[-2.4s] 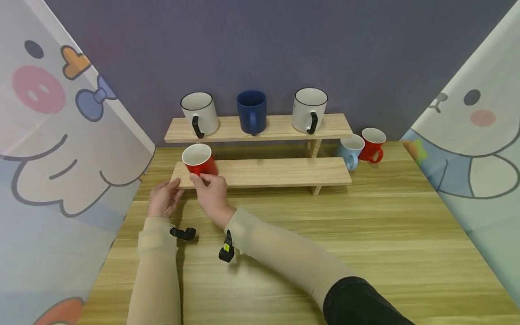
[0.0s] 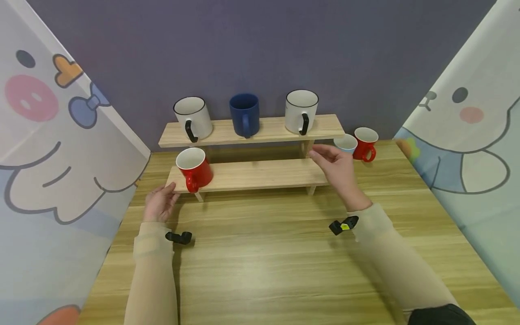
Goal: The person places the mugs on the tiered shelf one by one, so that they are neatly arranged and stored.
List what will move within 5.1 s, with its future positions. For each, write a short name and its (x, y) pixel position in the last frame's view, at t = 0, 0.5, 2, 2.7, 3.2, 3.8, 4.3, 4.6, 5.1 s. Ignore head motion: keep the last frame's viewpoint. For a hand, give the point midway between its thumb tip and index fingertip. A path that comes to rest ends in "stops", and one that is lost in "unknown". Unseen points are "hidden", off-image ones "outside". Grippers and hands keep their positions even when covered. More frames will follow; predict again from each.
light blue mug: (345, 145) (345, 145) (344, 150) (345, 149) (352, 145) (365, 146) (353, 152) (339, 157) (309, 160)
right hand: (314, 150) (356, 149) (348, 157) (351, 157) (359, 152) (371, 155) (361, 165) (347, 170) (317, 173)

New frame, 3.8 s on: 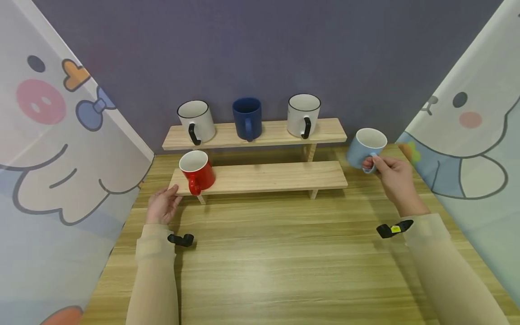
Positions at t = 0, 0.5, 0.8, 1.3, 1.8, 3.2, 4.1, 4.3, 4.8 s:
light blue mug: (366, 149) (354, 155) (341, 160) (311, 163) (281, 164) (248, 165) stops
right hand: (373, 158) (362, 168) (349, 173) (318, 176) (286, 176) (241, 178) (250, 178) (260, 176) (298, 169)

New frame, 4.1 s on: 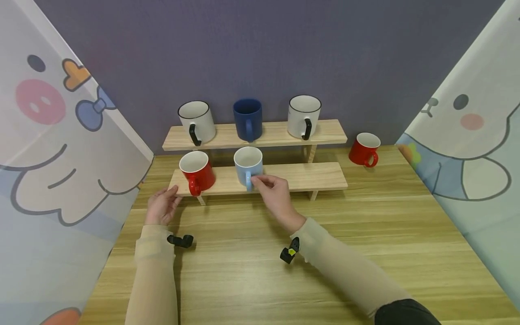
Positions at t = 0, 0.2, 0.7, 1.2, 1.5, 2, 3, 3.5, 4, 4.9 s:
right hand: (251, 179) (261, 176) (299, 170) (354, 156) (375, 151) (383, 151) (374, 155) (375, 157) (381, 155) (370, 161)

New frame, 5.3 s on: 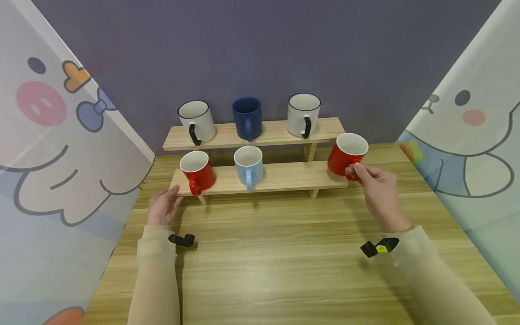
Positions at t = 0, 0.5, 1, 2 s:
red mug: (348, 155) (323, 164) (309, 166) hidden
right hand: (355, 165) (329, 175) (311, 176) unknown

